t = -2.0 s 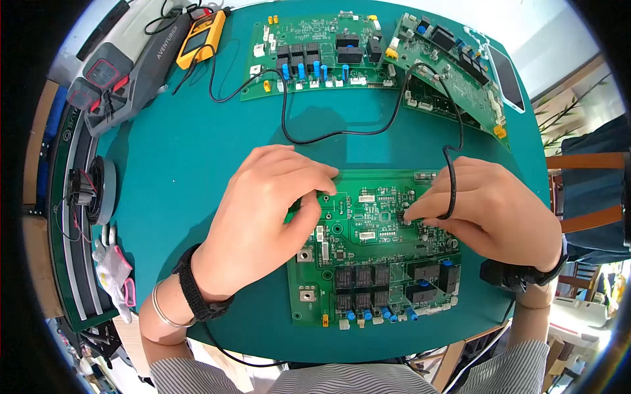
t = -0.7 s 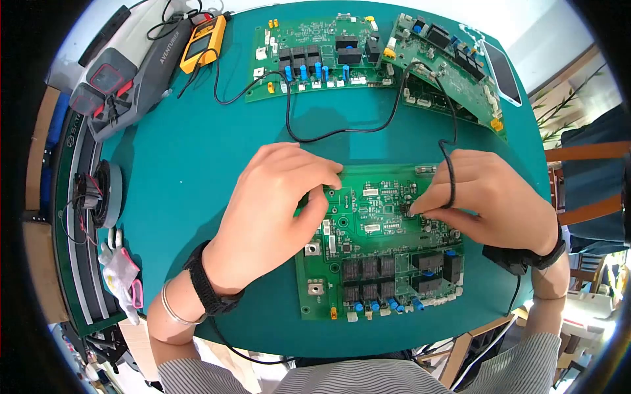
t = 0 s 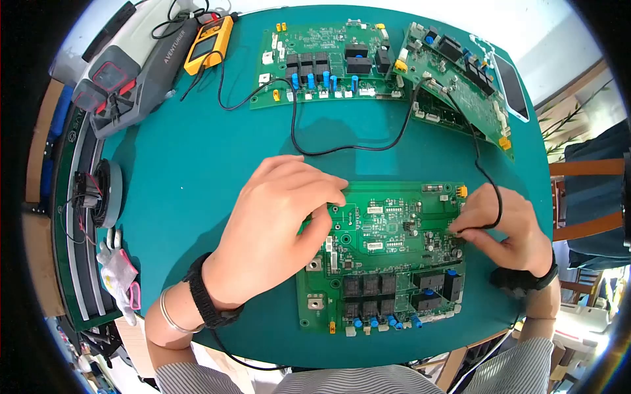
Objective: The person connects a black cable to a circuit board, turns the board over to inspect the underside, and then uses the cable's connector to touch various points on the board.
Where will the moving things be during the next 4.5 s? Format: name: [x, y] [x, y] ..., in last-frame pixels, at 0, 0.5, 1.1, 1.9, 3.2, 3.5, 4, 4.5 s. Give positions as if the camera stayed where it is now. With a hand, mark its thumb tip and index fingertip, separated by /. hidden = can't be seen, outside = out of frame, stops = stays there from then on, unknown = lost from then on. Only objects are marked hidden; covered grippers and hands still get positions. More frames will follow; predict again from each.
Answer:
right hand: [458, 238]/[456, 229] [457, 256]/[468, 243] [449, 270]/[460, 258] [460, 262]/[467, 249] [458, 264]/[465, 249] [458, 265]/[465, 254] [463, 255]/[473, 245] [499, 191]/[502, 181]

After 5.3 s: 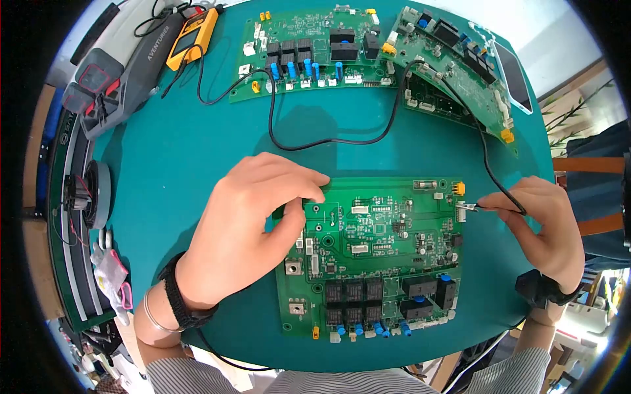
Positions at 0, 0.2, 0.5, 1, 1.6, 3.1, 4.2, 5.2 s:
right hand: [505, 216]/[491, 205] [511, 205]/[496, 193] [512, 203]/[493, 185] [495, 199]/[485, 189] [469, 208]/[484, 192] [472, 216]/[494, 198] [489, 251]/[503, 244] [464, 244]/[476, 240]

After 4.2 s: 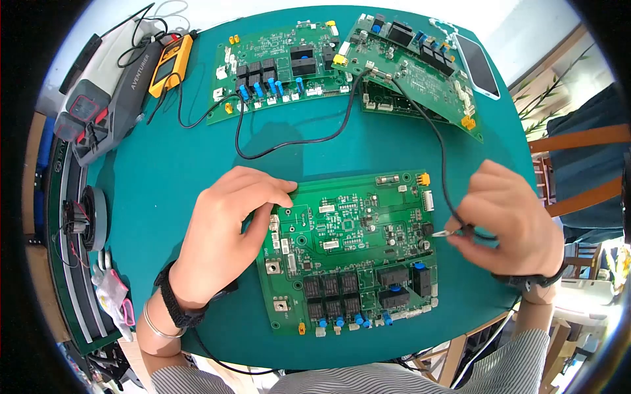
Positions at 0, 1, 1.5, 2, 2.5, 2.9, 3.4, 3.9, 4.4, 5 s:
green circuit board with relays: [347, 251] [345, 250] [345, 251] [345, 251] [345, 253] [341, 256] [345, 264] [331, 263] [337, 261] [342, 266]
black test cable with clip: [348, 113] [352, 115] [352, 116] [353, 115] [353, 114] [356, 114] [350, 123] [251, 167] [334, 154] [362, 157]
left hand: [266, 205]/[285, 202] [265, 206]/[283, 203] [267, 206]/[285, 203] [266, 207]/[280, 201] [265, 207]/[284, 204] [268, 203]/[288, 190] [271, 203]/[291, 190] [265, 204]/[279, 192] [264, 187]/[276, 180] [278, 209]/[283, 190]
right hand: [458, 235]/[470, 226] [435, 232]/[445, 226] [439, 231]/[446, 223] [440, 232]/[444, 226] [440, 234]/[437, 226] [439, 231]/[440, 221] [426, 221]/[432, 208] [260, 223]/[292, 218] [277, 239]/[278, 227] [296, 240]/[328, 234]

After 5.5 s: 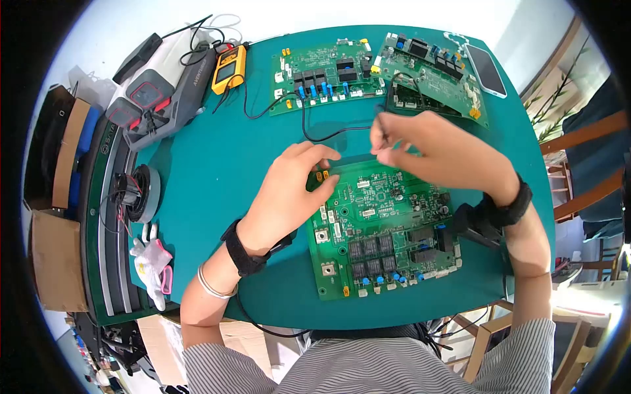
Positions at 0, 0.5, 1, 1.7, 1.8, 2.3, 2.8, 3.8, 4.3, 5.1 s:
green circuit board with relays: [383, 223] [384, 224] [394, 214] [497, 175] [496, 172] [497, 171] [502, 168] stops
black test cable with clip: [357, 128] [349, 129] [356, 127] [371, 122] [372, 121] [373, 120] [382, 120] stops
left hand: [331, 180]/[335, 157] [293, 131]/[312, 127] [278, 138]/[306, 132] [329, 181]/[348, 173] [325, 181]/[348, 177] [422, 196]/[456, 118] [446, 201]/[470, 113] [455, 238]/[476, 144] [454, 251]/[478, 156] [451, 277]/[509, 191]
right hand: [382, 153]/[382, 140] [368, 168]/[378, 156] [386, 139]/[395, 131] [478, 85]/[455, 100] [463, 70]/[443, 88] [473, 90]/[452, 108] [472, 85]/[449, 101] [466, 83]/[447, 104] [462, 86]/[443, 107] [465, 90]/[440, 107]

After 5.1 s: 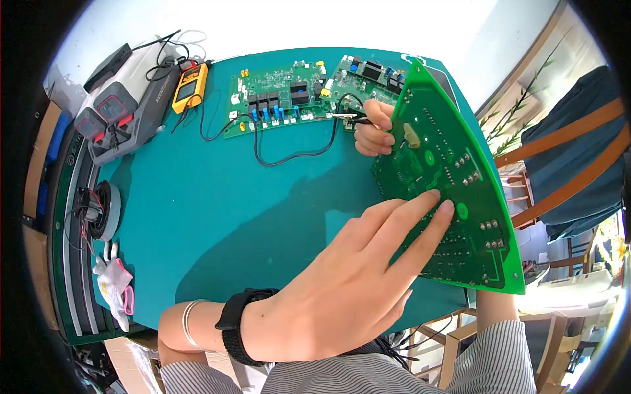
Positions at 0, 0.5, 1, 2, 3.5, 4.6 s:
green circuit board with relays: [445, 185] [446, 184] [446, 186] [354, 207] [326, 233] [321, 234]
black test cable with clip: [327, 149] [326, 151] [326, 151] [352, 101] [321, 157] [315, 200]
left hand: [399, 293]/[451, 208] [392, 299]/[449, 225] [381, 302]/[434, 245] [281, 144]/[297, 131] [257, 218]/[239, 215] [252, 213]/[239, 213]
right hand: [410, 112]/[385, 129] [413, 115]/[388, 130] [413, 114]/[385, 128] [345, 134]/[341, 143] [337, 222]/[356, 224] [390, 311]/[399, 297]

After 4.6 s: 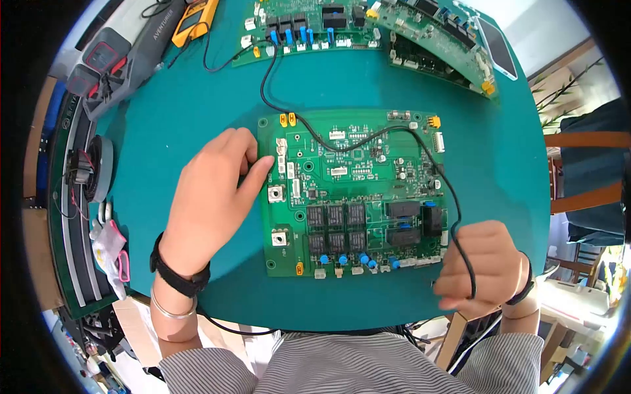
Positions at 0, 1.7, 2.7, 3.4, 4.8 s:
left hand: [262, 161]/[245, 161] [266, 160]/[244, 161] [265, 161]/[244, 161] [262, 164]/[248, 153] [288, 209]/[301, 176]
right hand: [430, 309]/[442, 291] [428, 271]/[440, 264] [430, 279]/[443, 269] [427, 290]/[441, 276] [421, 291]/[436, 276]

